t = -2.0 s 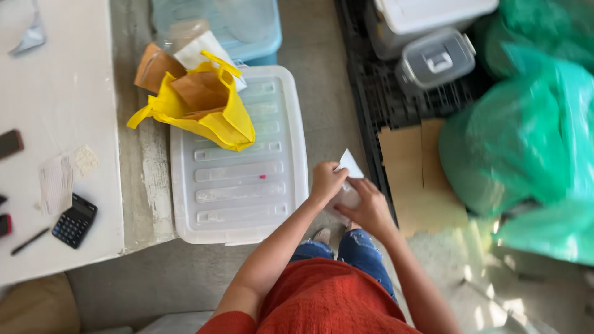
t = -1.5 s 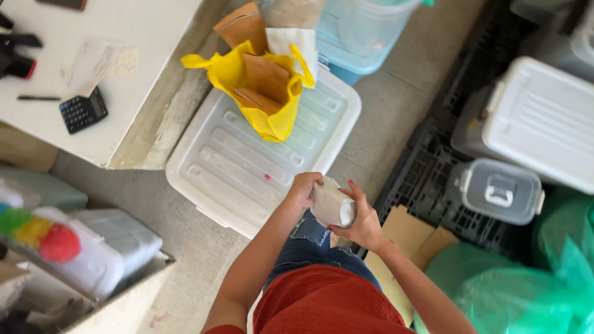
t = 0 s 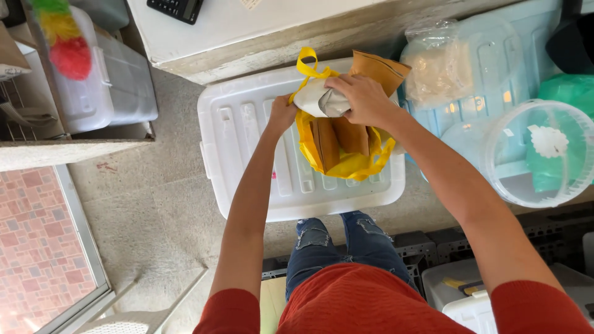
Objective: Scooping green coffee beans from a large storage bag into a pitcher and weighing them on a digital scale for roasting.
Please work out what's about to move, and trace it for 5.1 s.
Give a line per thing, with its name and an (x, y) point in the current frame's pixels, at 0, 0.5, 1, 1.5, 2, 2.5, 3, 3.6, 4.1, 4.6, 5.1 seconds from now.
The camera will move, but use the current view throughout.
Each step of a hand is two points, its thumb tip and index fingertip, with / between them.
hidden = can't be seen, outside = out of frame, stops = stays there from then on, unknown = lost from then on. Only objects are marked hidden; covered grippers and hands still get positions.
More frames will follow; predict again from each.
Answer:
white paper pouch: (322, 98) (324, 99) (329, 116) (316, 121) (317, 116) (323, 106) stops
white paper pouch: (399, 126) (399, 126) (399, 126) (399, 126) (399, 126) (399, 126) (391, 131) (395, 126) (468, 124) (379, 98) (364, 96)
yellow tote bag: (343, 132) (339, 127) (347, 138) (335, 136) (338, 135) (335, 124) (333, 126) stops
left hand: (298, 102)/(302, 99) (299, 96)/(302, 90) (316, 90)/(316, 90) (307, 93)/(309, 95) (307, 98)/(311, 99) (310, 139)/(296, 134) (292, 153)/(293, 156) (315, 142)/(311, 151) (311, 146)/(312, 161) (300, 122)/(295, 115) (317, 107)/(302, 94)
right hand: (346, 114)/(325, 85) (333, 106)/(317, 108) (337, 121)/(323, 126) (321, 101)/(314, 101) (313, 97)/(319, 96) (379, 111)/(377, 104) (399, 140)/(405, 140) (411, 133)/(412, 142) (511, 143)/(502, 138) (435, 98)/(438, 84) (392, 98)/(395, 82)

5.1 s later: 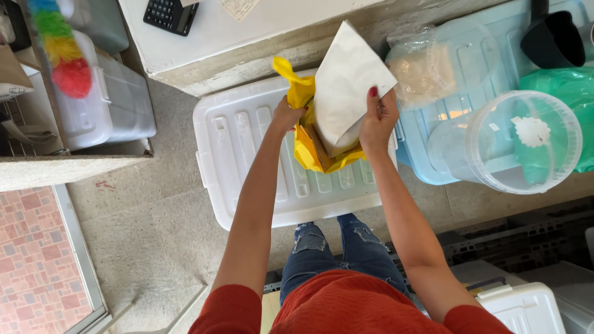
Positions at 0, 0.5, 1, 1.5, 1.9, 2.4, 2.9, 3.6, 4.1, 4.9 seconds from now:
white paper pouch: (349, 88) (286, 82) (292, 82) (457, 72) (420, 121) (385, 147) stops
yellow tote bag: (323, 132) (329, 133) (329, 132) (328, 125) (328, 124) (327, 127) (322, 132) (336, 141) (336, 131) (333, 125)
brown paper pouch: (341, 129) (341, 129) (341, 129) (341, 129) (341, 129) (341, 129) (340, 126) (351, 140) (338, 129) (342, 131)
left hand: (308, 108)/(294, 98) (279, 95)/(285, 103) (286, 95)/(290, 100) (285, 108)/(292, 109) (306, 144)/(307, 148) (292, 155)/(295, 162) (282, 163)/(288, 172) (297, 157)/(294, 155) (322, 124)/(323, 105) (338, 114)/(329, 119)
right hand: (374, 88)/(376, 73) (300, 58)/(291, 62) (313, 56)/(314, 69) (527, 73)/(547, 46) (446, 122)/(440, 125) (396, 142)/(416, 134) (331, 148)/(333, 149) (346, 188)/(351, 175) (324, 144)/(322, 142) (344, 139)/(343, 142)

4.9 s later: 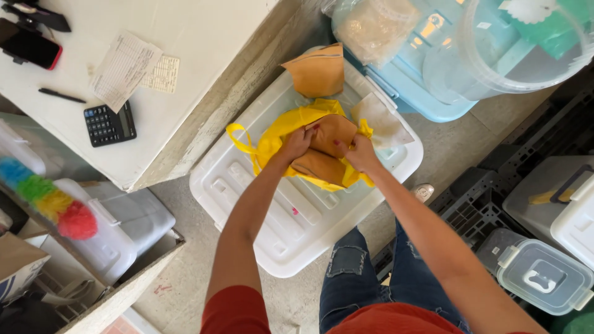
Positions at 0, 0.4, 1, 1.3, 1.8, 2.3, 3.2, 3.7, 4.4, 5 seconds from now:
yellow tote bag: (311, 147) (311, 147) (311, 147) (311, 147) (311, 147) (311, 147) (318, 139) (318, 138) (323, 146) (321, 154)
brown paper pouch: (332, 135) (333, 128) (328, 132) (331, 134) (336, 126) (333, 129) (317, 131) (317, 136) (318, 134) (314, 141)
left hand: (318, 122)/(313, 130) (321, 120)/(316, 120) (311, 121)/(312, 129) (312, 128)/(311, 131) (320, 109)/(317, 123) (320, 116)/(314, 124) (300, 112)/(302, 105) (317, 83)/(317, 90) (318, 103)/(322, 100) (267, 155)/(264, 148)
right hand: (339, 142)/(341, 144) (341, 134)/(344, 135) (345, 133)/(346, 144) (342, 135)/(354, 152) (348, 127)/(351, 134) (346, 130)/(349, 135) (310, 134)/(314, 121) (309, 155)/(306, 133) (306, 146)/(313, 116) (279, 142)/(282, 145)

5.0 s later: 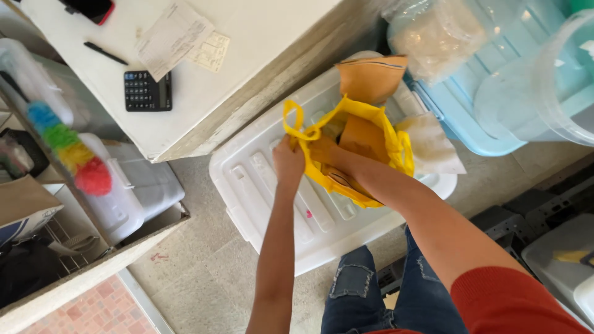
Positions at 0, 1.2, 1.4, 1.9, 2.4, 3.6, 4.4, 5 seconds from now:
yellow tote bag: (355, 153) (346, 140) (344, 144) (344, 150) stops
brown paper pouch: (345, 182) (345, 182) (345, 182) (349, 170) (343, 164) (342, 168) (344, 170) (346, 159)
left hand: (297, 142)/(295, 134) (297, 134)/(301, 132) (290, 136)/(292, 129) (331, 147)/(336, 139) (325, 166)/(345, 154) (336, 176)/(339, 167) (338, 170)/(338, 166) (342, 159)/(328, 167)
right hand: (307, 132)/(309, 136) (323, 134)/(322, 118) (312, 137)/(310, 123) (363, 181)/(358, 165) (359, 189)/(357, 161) (354, 186)/(348, 180) (353, 185)/(355, 174) (362, 169)/(363, 167)

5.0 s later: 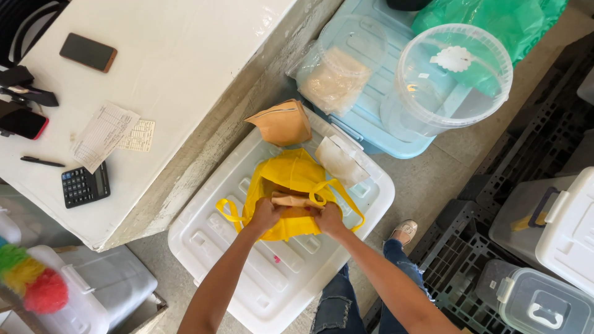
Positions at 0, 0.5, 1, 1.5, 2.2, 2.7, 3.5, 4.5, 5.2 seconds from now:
yellow tote bag: (288, 195) (288, 195) (288, 195) (288, 195) (288, 195) (288, 195) (286, 190) (270, 191) (270, 191)
left hand: (288, 204)/(278, 215) (292, 195)/(286, 195) (291, 193)/(283, 195) (281, 205)/(276, 207) (269, 199)/(264, 201) (291, 191)/(283, 191) (232, 199)/(229, 189) (460, 253)/(449, 245) (543, 156)/(551, 154)
right hand: (310, 209)/(311, 206) (312, 200)/(317, 194) (310, 195)/(319, 187) (299, 213)/(304, 206) (285, 224)/(281, 207) (290, 210)/(289, 195) (344, 160)/(347, 164) (441, 231)/(413, 211) outside

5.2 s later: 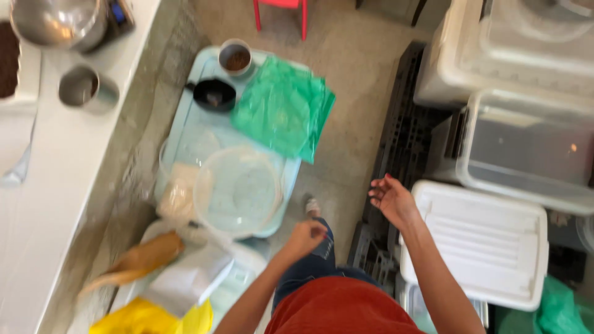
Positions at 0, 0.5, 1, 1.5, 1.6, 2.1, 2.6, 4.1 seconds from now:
left hand: (323, 236)/(328, 232) (369, 75)/(376, 59) outside outside outside outside outside outside
right hand: (386, 179)/(380, 187) (405, 63)/(400, 66) outside outside outside outside outside outside

